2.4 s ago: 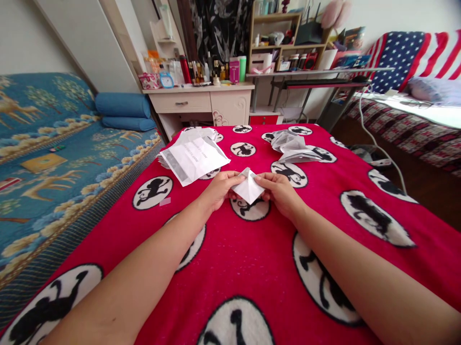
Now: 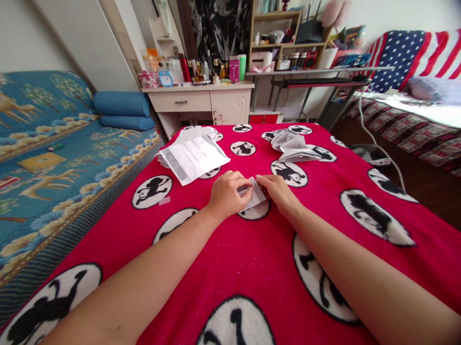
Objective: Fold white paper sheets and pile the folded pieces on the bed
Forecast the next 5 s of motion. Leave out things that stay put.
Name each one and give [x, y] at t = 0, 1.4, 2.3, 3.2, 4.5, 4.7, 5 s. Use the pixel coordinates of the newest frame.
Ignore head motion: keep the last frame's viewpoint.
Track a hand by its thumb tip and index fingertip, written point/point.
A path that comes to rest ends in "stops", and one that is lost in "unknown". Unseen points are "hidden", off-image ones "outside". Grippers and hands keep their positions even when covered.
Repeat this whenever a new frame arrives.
small folded white paper: [254, 194] [249, 188] [249, 194] [244, 193] [251, 195] [250, 195] [258, 197]
left hand: [251, 187]/[253, 187] [242, 181]/[243, 178] [250, 185]/[247, 180] [243, 178]/[242, 178] [254, 185]/[253, 181] [253, 185]/[247, 172] [258, 190]/[252, 188]
right hand: [253, 178]/[258, 189] [251, 180]/[256, 178] [250, 178]/[255, 183] [249, 183]/[257, 188] [255, 174]/[256, 181] [252, 179]/[256, 172] [256, 176]/[258, 173]

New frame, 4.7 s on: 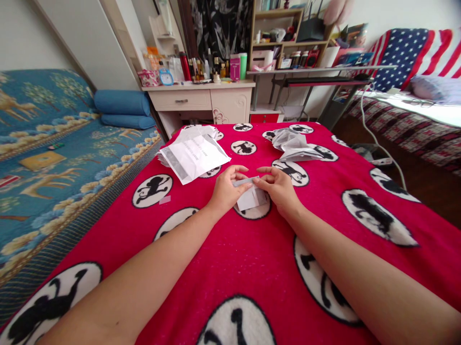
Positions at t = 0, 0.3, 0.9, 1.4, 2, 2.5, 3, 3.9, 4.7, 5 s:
small folded white paper: [251, 195] [258, 196] [250, 189] [251, 190] [250, 189] [255, 191] [252, 169] [254, 191] [250, 201] [251, 201]
left hand: [253, 184]/[247, 171] [259, 190]/[252, 187] [246, 192]/[243, 179] [245, 190]/[246, 178] [249, 197]/[245, 197] [263, 207]/[250, 193] [245, 169]/[246, 177] [249, 194]/[245, 186] [236, 194]/[245, 198] [248, 202]/[245, 198]
right hand: [253, 178]/[257, 172] [256, 175]/[259, 172] [256, 187]/[255, 179] [259, 185]/[253, 180] [253, 193]/[257, 189] [261, 183]/[262, 181] [263, 163]/[262, 166] [258, 184]/[256, 184] [255, 200]/[251, 202] [256, 203]/[254, 194]

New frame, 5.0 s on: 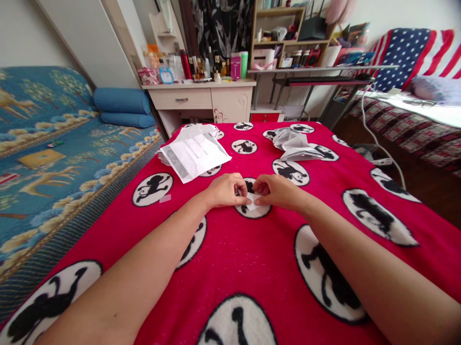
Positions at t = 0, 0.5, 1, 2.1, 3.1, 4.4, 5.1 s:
small folded white paper: [252, 200] [250, 176] [248, 185] [254, 170] [255, 170] [258, 168] [250, 165]
left hand: [249, 201]/[246, 197] [252, 181]/[249, 179] [253, 170]/[250, 176] [242, 156]/[243, 161] [253, 170]/[260, 168] [259, 177]/[261, 172] [254, 170]/[245, 160]
right hand: [257, 202]/[255, 194] [251, 183]/[257, 185] [249, 179]/[253, 187] [260, 166]/[262, 177] [259, 169]/[257, 172] [259, 171]/[265, 175] [254, 164]/[254, 172]

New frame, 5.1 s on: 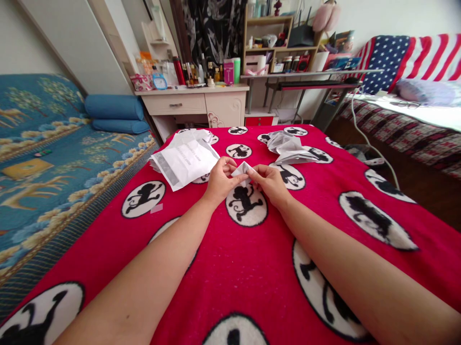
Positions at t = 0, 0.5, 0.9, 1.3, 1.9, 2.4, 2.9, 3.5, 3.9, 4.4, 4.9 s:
small folded white paper: [243, 171] [241, 174] [248, 172] [249, 172] [247, 178] [248, 179] [246, 182] [247, 181] [248, 180] [247, 181] [244, 179]
left hand: [248, 176]/[239, 166] [242, 169]/[235, 168] [249, 174]/[241, 176] [250, 174]/[243, 179] [248, 169]/[247, 168] [249, 173]/[249, 169] [245, 171]/[246, 170] [247, 175]/[250, 173] [243, 174]/[246, 172] [245, 174]/[247, 173] [231, 170]/[233, 170]
right hand: [247, 170]/[248, 178] [243, 175]/[248, 178] [252, 166]/[254, 169] [252, 169]/[258, 179] [249, 174]/[251, 177] [251, 171]/[248, 172] [248, 173]/[246, 173] [252, 176]/[249, 174] [255, 176]/[251, 176] [250, 176]/[249, 174] [259, 174]/[257, 174]

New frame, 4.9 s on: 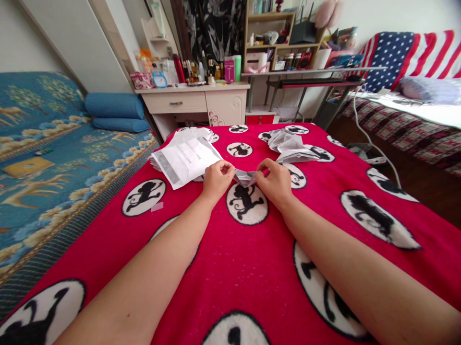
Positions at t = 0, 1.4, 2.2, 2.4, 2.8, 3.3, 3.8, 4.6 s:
small folded white paper: [245, 177] [248, 172] [244, 170] [244, 171] [247, 174] [245, 178] [247, 174] [274, 166]
left hand: [232, 169]/[233, 169] [244, 177]/[243, 176] [242, 180]/[239, 173] [241, 177]/[236, 174] [239, 173]/[236, 173] [242, 179]/[243, 176] [249, 178]/[245, 167] [252, 182]/[248, 174]
right hand: [260, 172]/[258, 172] [266, 172]/[258, 169] [253, 174]/[257, 175] [254, 174]/[258, 174] [258, 174]/[260, 170] [254, 176]/[252, 175] [261, 172]/[256, 171] [290, 164]/[284, 161]

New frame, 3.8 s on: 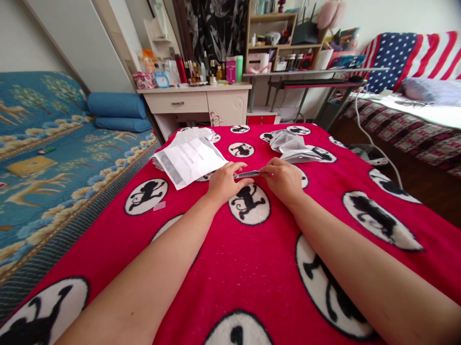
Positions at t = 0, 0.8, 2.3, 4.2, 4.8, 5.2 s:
small folded white paper: [249, 174] [276, 166] [290, 157] [294, 154] stops
white printed sheet with gray borders: [190, 160] [190, 160] [191, 155] [264, 170] [253, 174] [250, 186]
left hand: [251, 179]/[247, 167] [254, 182]/[250, 174] [207, 176]/[205, 157] [260, 170]/[261, 160] [234, 173]/[235, 162] [236, 181]/[224, 153]
right hand: [262, 173]/[258, 171] [292, 164]/[286, 161] [298, 160]/[297, 156] unknown

